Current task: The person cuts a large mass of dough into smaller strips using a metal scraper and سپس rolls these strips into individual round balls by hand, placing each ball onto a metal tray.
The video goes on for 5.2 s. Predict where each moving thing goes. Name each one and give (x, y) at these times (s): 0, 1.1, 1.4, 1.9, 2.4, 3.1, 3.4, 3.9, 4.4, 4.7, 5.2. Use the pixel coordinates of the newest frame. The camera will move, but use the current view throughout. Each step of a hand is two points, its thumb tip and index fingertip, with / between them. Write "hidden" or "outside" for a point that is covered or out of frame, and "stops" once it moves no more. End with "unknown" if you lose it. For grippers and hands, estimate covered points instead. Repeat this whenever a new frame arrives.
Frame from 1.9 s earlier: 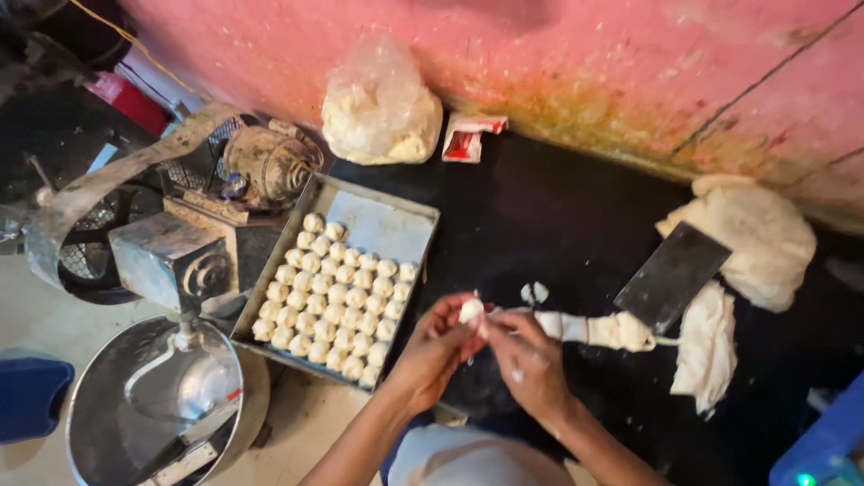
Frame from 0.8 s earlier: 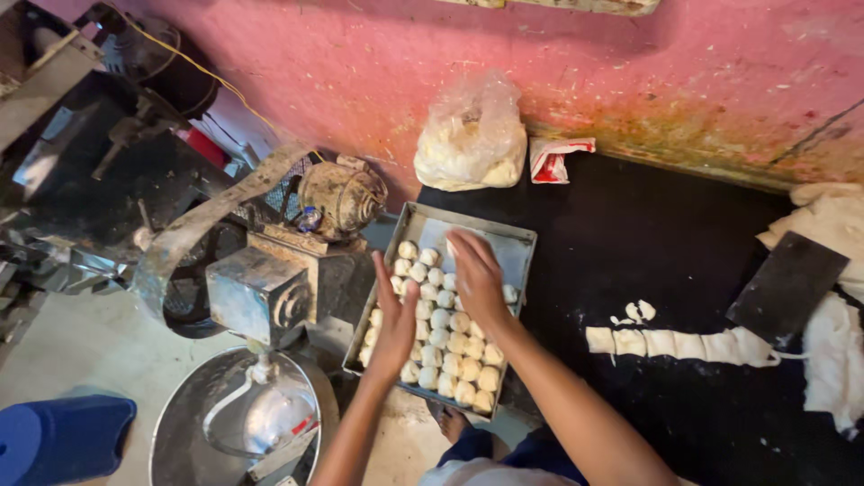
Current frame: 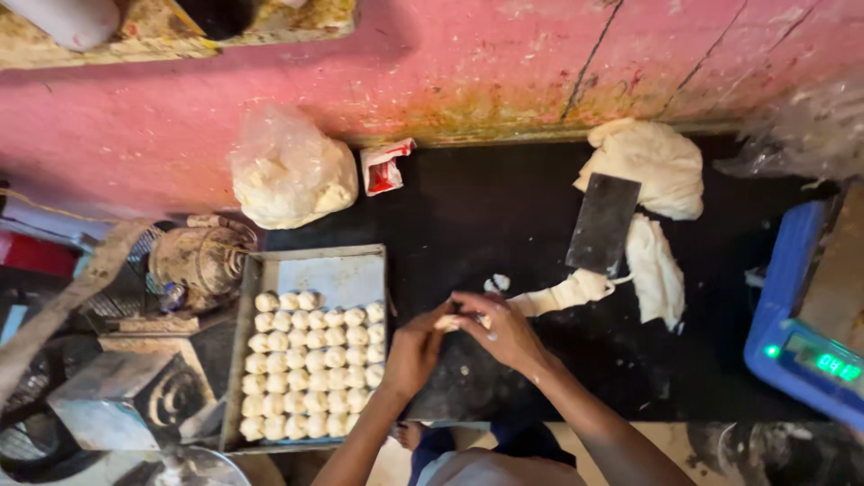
small dough piece: (448, 323) (488, 310) (475, 320) (463, 334) (349, 334) (328, 316) (321, 310) stops
small dough piece: (478, 334) (478, 334) (478, 334) (478, 334) (478, 334) (478, 324) (465, 333) (484, 318) (492, 318) (494, 316) (472, 319)
left hand: (435, 328)/(436, 303) (485, 310)/(489, 299) (489, 329)/(486, 311) (461, 336)/(448, 321) (314, 379)/(320, 357) (330, 321)/(329, 297) (459, 330)/(461, 318) (482, 328)/(465, 296) (489, 322)/(492, 305) (503, 322)/(493, 309) (479, 328)/(484, 306)
right hand: (473, 314)/(470, 295) (509, 327)/(496, 302) (502, 317)/(488, 304) (480, 341)/(468, 331) (352, 341)/(341, 319) (476, 348)/(468, 340) (478, 340)/(474, 325) (498, 317)/(488, 299) (511, 306)/(500, 291) (510, 313)/(499, 303) (482, 318)/(468, 292)

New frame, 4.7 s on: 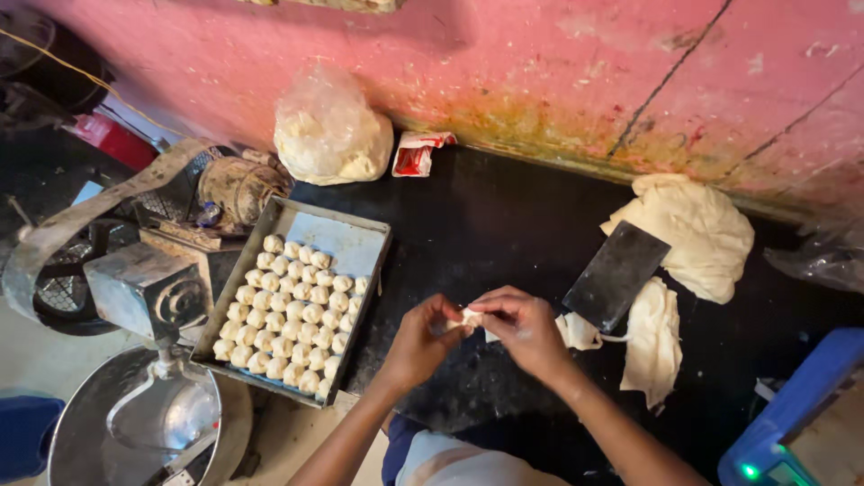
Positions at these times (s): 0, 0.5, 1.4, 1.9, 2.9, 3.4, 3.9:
small dough piece: (466, 320) (438, 315) (320, 239) (337, 261) stops
small dough piece: (512, 323) (512, 323) (512, 323) (446, 296) (444, 300) (428, 309) (325, 280)
left hand: (468, 330)/(462, 313) (438, 327)/(452, 306) (331, 260)/(336, 239) (434, 294)/(442, 284) (440, 307)/(442, 290) (406, 309)/(411, 285) (288, 289)/(307, 264)
right hand: (475, 323)/(469, 310) (445, 318)/(443, 288) (410, 324)/(403, 301) (497, 311)/(507, 292) (465, 375)/(472, 371) (425, 342)/(413, 327) (311, 333)/(303, 302)

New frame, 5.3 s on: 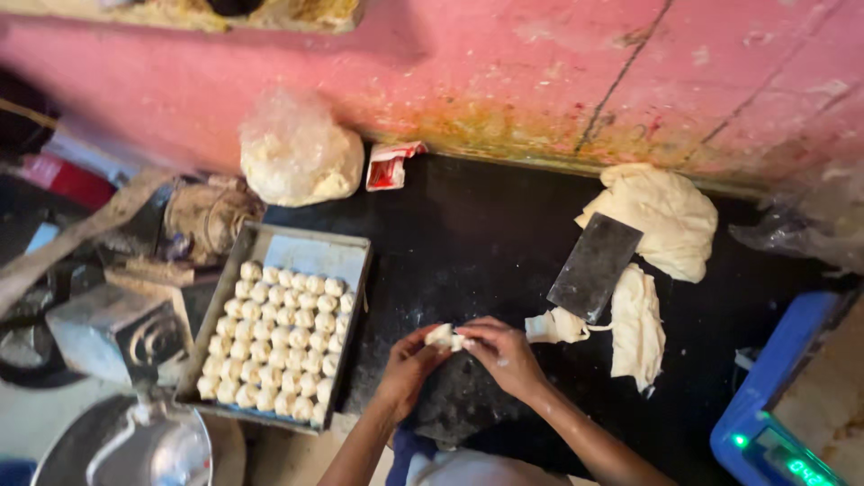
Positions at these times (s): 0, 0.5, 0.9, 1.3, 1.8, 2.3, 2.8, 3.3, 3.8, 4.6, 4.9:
small dough piece: (447, 339) (450, 337) (425, 333) (383, 338) (350, 287) stops
small dough piece: (540, 328) (540, 328) (540, 328) (540, 328) (540, 328) (519, 314) (478, 320) (424, 300) (410, 340) (230, 229) (242, 237)
left hand: (440, 346)/(445, 329) (434, 335)/(445, 325) (416, 342)/(412, 325) (366, 363)/(376, 330) (284, 330)/(300, 319) (443, 349)/(443, 333) (471, 321)/(485, 308) (429, 320)/(427, 297) (401, 346)/(414, 328) (265, 287)/(252, 266) (275, 274)/(268, 251)
right hand: (468, 344)/(461, 333) (455, 354)/(446, 335) (428, 361)/(421, 342) (362, 347)/(356, 315) (348, 294)/(334, 283) (520, 312)/(512, 299) (500, 313)/(490, 290) (467, 359)/(461, 335) (407, 347)/(399, 333) (222, 222)/(212, 210) (323, 295)/(318, 289)

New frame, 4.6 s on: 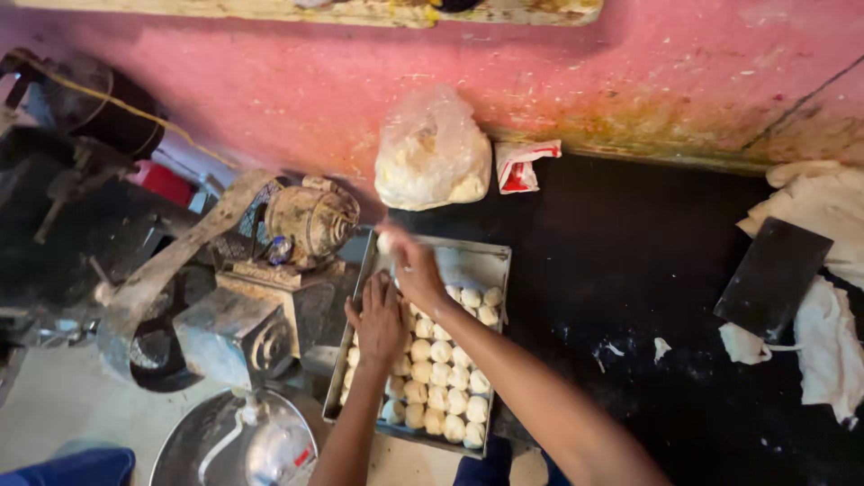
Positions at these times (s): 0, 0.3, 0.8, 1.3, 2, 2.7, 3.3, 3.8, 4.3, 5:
dark metal dough scraper: (774, 278) (774, 278) (774, 278) (774, 278) (707, 309) (803, 247) stops
small dough piece: (386, 243) (392, 251) (401, 262) stops
small dough piece: (744, 343) (744, 343) (725, 334) (670, 361) (652, 353) (585, 352) (656, 366) (638, 369) (610, 339) (554, 347)
left hand: (406, 301)/(390, 279) (416, 289)/(407, 264) (671, 369)/(677, 339) (671, 358)/(678, 347) (668, 374)/(661, 347) (598, 358)/(595, 341) (681, 369)/(679, 347) (675, 385)/(673, 361) (619, 346)/(611, 329) (556, 361)/(565, 331)
right hand: (394, 238)/(381, 226) (489, 315)/(478, 308) (761, 342)/(755, 326) (712, 365)/(703, 348) (737, 314)/(747, 298) (657, 337)/(656, 321) (701, 370)/(690, 353) (683, 368)/(661, 350) (653, 379)/(652, 374) (570, 345)/(567, 317)

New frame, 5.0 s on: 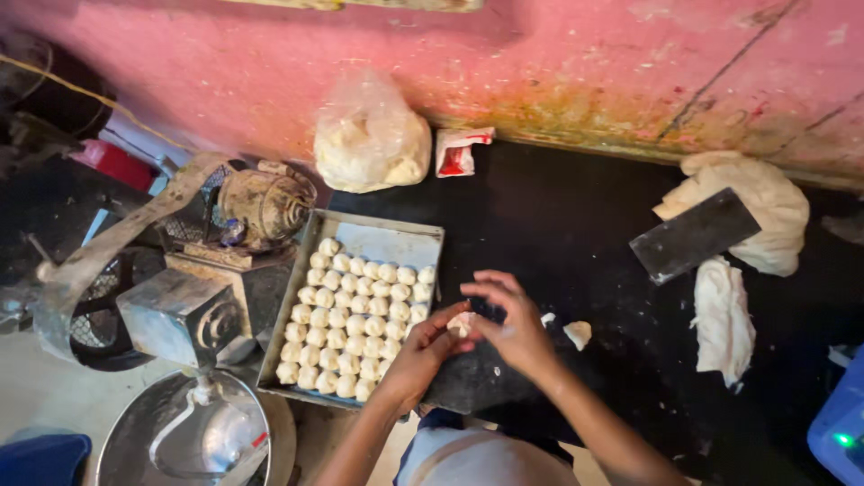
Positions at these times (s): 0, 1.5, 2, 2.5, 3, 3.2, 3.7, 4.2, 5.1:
dark metal dough scraper: (694, 235) (694, 235) (694, 235) (694, 235) (694, 235) (694, 235) (694, 235) (697, 231) (560, 344)
small dough piece: (462, 324) hidden hidden (351, 246) stops
long thick dough strip: (720, 319) (699, 309) (653, 362) (644, 341) (642, 319) (663, 303) (623, 307) (583, 317) (606, 314)
small dough scrap: (578, 333) (578, 333) (578, 333) (562, 259) stops
left hand: (457, 335)/(469, 309) (582, 330)/(579, 301) (580, 332)/(574, 298) (576, 286)/(579, 262) (639, 347)/(669, 284) (664, 337)/(668, 306) (568, 327)/(564, 310) (506, 336)/(510, 326) (495, 344)/(495, 330)
right hand: (466, 320)/(465, 294) (701, 283)/(723, 257) (618, 386)/(639, 366) (672, 350)/(663, 325) (682, 327)/(669, 300) (702, 325)/(690, 306) (656, 348)/(633, 300) (659, 252)/(669, 246) (550, 330)/(576, 307)

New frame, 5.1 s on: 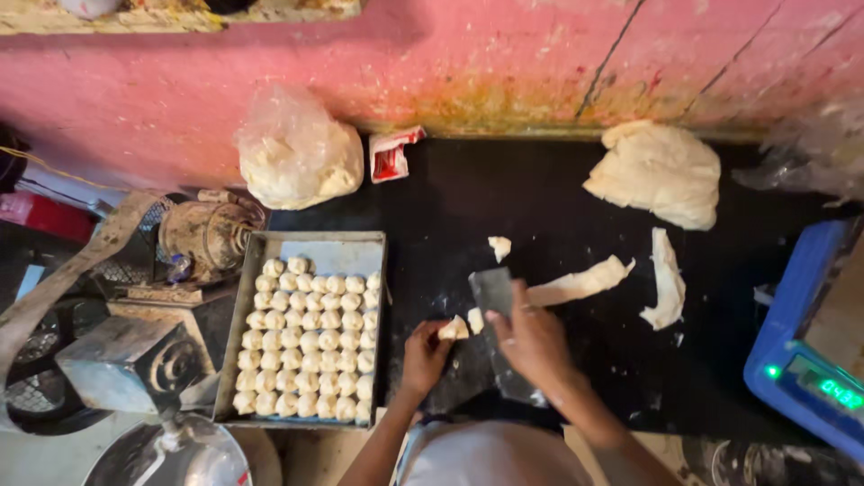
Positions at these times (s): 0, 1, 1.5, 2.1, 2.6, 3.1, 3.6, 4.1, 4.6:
dark metal dough scraper: (505, 328) (574, 303) (620, 290) (597, 221) stops
small dough piece: (454, 328) (447, 325) (447, 322) (512, 327) (483, 325) (434, 332) (382, 323) (344, 354) (268, 251)
left hand: (446, 338)/(445, 325) (450, 332)/(444, 322) (446, 322)/(445, 317) (521, 331)/(522, 309) (490, 336)/(488, 324) (434, 331)/(427, 329) (381, 321)/(387, 306) (349, 361)/(357, 332) (228, 309)/(251, 300)
right hand: (488, 317)/(509, 290) (570, 278)/(588, 254) (615, 268)/(630, 255) (525, 325)/(514, 314) (500, 329)/(489, 318) (447, 332)/(440, 322) (414, 363)/(408, 329) (341, 347)/(347, 311) (284, 263)/(271, 243)

